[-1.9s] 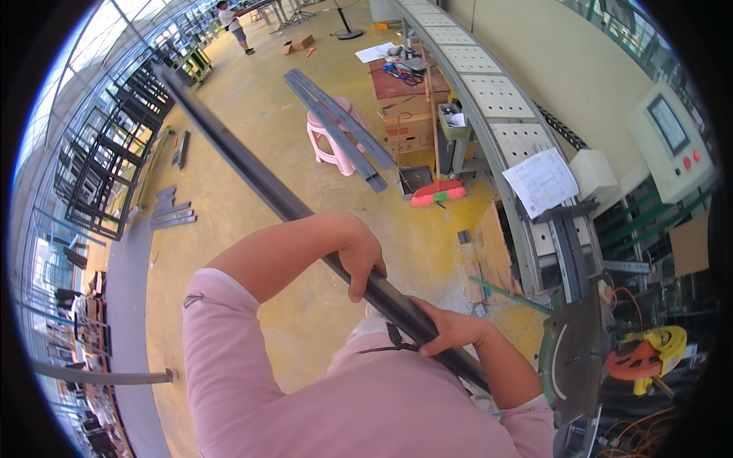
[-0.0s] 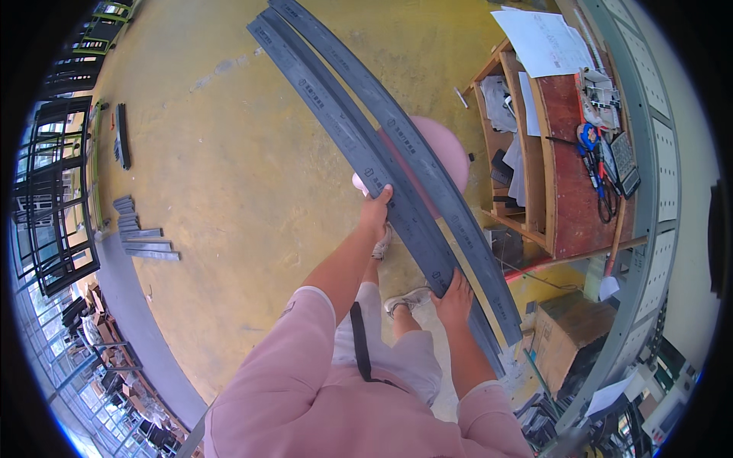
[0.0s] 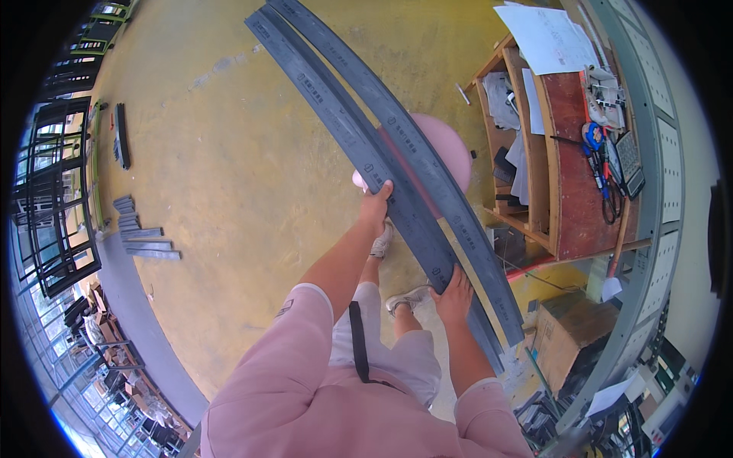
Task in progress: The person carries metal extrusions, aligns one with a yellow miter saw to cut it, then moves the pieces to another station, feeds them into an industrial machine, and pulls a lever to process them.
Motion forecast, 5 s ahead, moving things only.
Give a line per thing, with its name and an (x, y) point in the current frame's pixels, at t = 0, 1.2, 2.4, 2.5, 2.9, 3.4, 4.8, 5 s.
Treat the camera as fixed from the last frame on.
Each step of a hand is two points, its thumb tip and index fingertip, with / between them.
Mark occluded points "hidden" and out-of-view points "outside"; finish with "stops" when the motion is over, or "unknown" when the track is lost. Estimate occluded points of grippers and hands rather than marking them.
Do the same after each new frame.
dark gray metal extrusion: (384, 180) (512, 330) stops
bundle of dark gray metal extrusions: (415, 145) (428, 148) (483, 429) (485, 431) (502, 436) (518, 436) (521, 424) (522, 427)
left hand: (389, 181)/(387, 184) (372, 231)/(371, 213) (460, 457)/(457, 447) outside/(457, 457) outside/(465, 447) outside/(501, 446) outside/(495, 456) outside
right hand: (433, 290)/(459, 264) (465, 242)/(485, 218) (472, 455)/(474, 444) (474, 453)/(478, 442) outside/(507, 448) (544, 453)/(540, 444) outside outside

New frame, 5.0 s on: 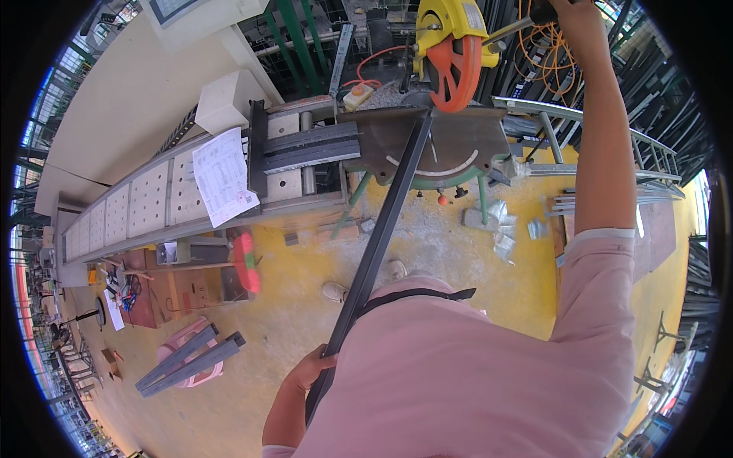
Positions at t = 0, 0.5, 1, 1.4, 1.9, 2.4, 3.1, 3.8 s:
yellow miter saw head with lever: (454, 44) (454, 78) (453, 85) (455, 89) (457, 89) (449, 50) (448, 53) hidden
left hand: (338, 356)/(340, 348) (339, 359)/(341, 352) (340, 360)/(343, 350) (342, 359)/(345, 350) (342, 357)/(345, 351) (337, 358)/(340, 348) (334, 356)/(337, 346) (335, 333)/(339, 330)
right hand: outside (534, 159)/(525, 135) (518, 180)/(516, 154) (513, 191)/(512, 165) (514, 189)/(513, 165) (557, 25)/(557, 19) (392, 211)/(386, 228) unknown

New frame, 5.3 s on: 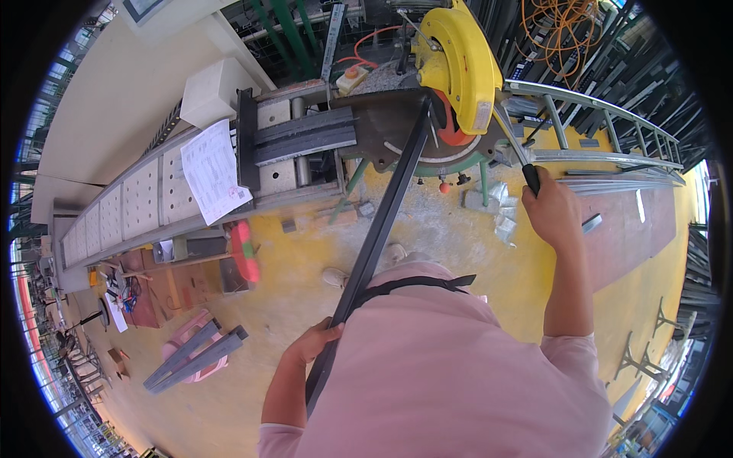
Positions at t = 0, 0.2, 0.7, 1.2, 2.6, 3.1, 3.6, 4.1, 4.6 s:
bundle of dark gray metal extrusions: (371, 250) (369, 251) (370, 251) (368, 258) (209, 425) (184, 406) (179, 377) (182, 366) (181, 365)
dark gray metal extrusion: (202, 360) (202, 360) (202, 360) (202, 360) (202, 360) (202, 360) (202, 360) (184, 338) (180, 339)
yellow miter saw head with lever: (458, 71) (458, 73) (457, 79) (445, 27) hidden hidden hidden hidden hidden
left hand: (343, 324)/(345, 325) (344, 324)/(346, 325) (346, 324)/(346, 324) (344, 347)/(346, 345) (207, 418)/(214, 413) (182, 403)/(187, 396) (179, 377)/(184, 373) (187, 369)/(194, 371) (189, 368)/(195, 369)
right hand: (529, 190)/(538, 177) (524, 194)/(533, 177) (515, 203)/(525, 185) (568, 10)/(563, 1) (229, 391)/(207, 379) (201, 393)/(180, 385) (203, 375)/(186, 365) (194, 346)/(185, 336) (194, 347)/(180, 338)

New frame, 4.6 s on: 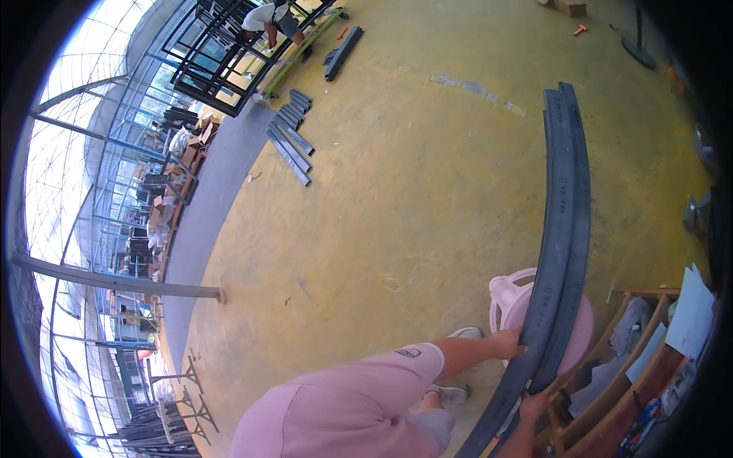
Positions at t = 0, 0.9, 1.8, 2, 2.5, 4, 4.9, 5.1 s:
bundle of dark gray metal extrusions: (550, 286) (521, 352) (262, 368) (222, 346) (204, 410) (195, 289) (192, 253) (195, 245)
dark gray metal extrusion: (577, 269) (619, 327) (343, 436) (286, 429) (235, 427) hidden hidden hidden
left hand: (523, 348)/(516, 334) (495, 396)/(498, 391) (258, 386)/(288, 391) (215, 355)/(239, 359) (202, 420)/(216, 414) (203, 321)/(215, 317) (186, 262)/(205, 252) (191, 248)/(209, 242)
right hand: (526, 392)/(560, 376) outside outside outside outside (208, 353)/(217, 341) (192, 247)/(190, 244) (195, 236)/(192, 232)

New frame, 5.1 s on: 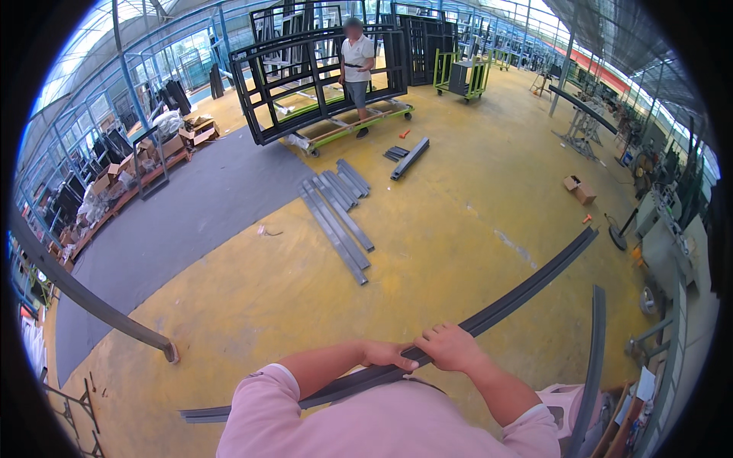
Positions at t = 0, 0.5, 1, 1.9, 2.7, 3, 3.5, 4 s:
bundle of dark gray metal extrusions: (401, 361) (388, 340) (379, 344) outside outside outside hidden hidden
left hand: (416, 368)/(421, 358) (395, 346)/(398, 347) (362, 354)/(375, 350) (385, 454)/(381, 450) outside unknown
right hand: (432, 352)/(425, 344) (456, 319)/(479, 299) (517, 302)/(506, 306) outside unknown

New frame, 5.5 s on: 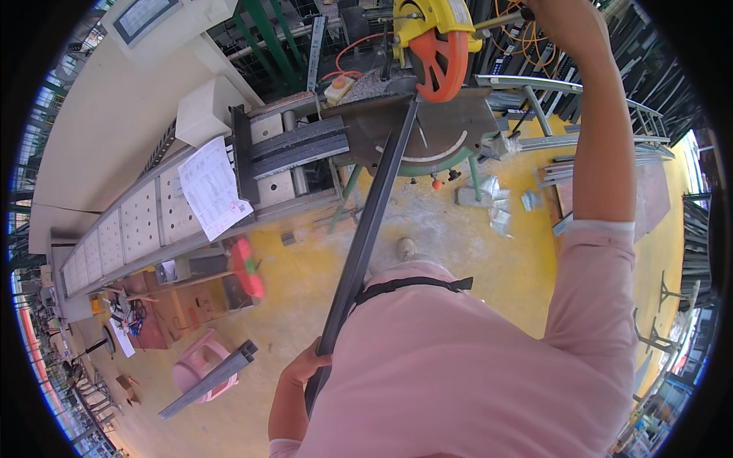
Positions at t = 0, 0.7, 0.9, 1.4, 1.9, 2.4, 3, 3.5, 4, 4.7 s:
bundle of dark gray metal extrusions: (357, 258) (359, 256) (359, 257) (359, 256) (360, 254) (359, 250) (356, 261) (359, 254) (359, 239) (363, 244)
yellow miter saw head with lever: (435, 40) (438, 66) (439, 69) (440, 76) (442, 77) (436, 38) (429, 33) (429, 33) (429, 33) (438, 68)
left hand: (335, 358)/(334, 339) (335, 362)/(333, 338) (335, 362)/(334, 339) (336, 361)/(333, 339) (335, 360)/(333, 340) (333, 359)/(334, 341) (332, 359)/(332, 339) (341, 320)/(336, 310) (347, 290)/(343, 290) (352, 286)/(349, 291)
right hand: (537, 7)/(545, 10) (522, 149)/(516, 123) (521, 154)/(516, 128) (510, 170)/(508, 141) (503, 178)/(504, 151) (546, 12)/(548, 11) (384, 190)/(381, 202) (368, 242)/(367, 258) (477, 41)/(483, 34) (526, 156)/(523, 133)

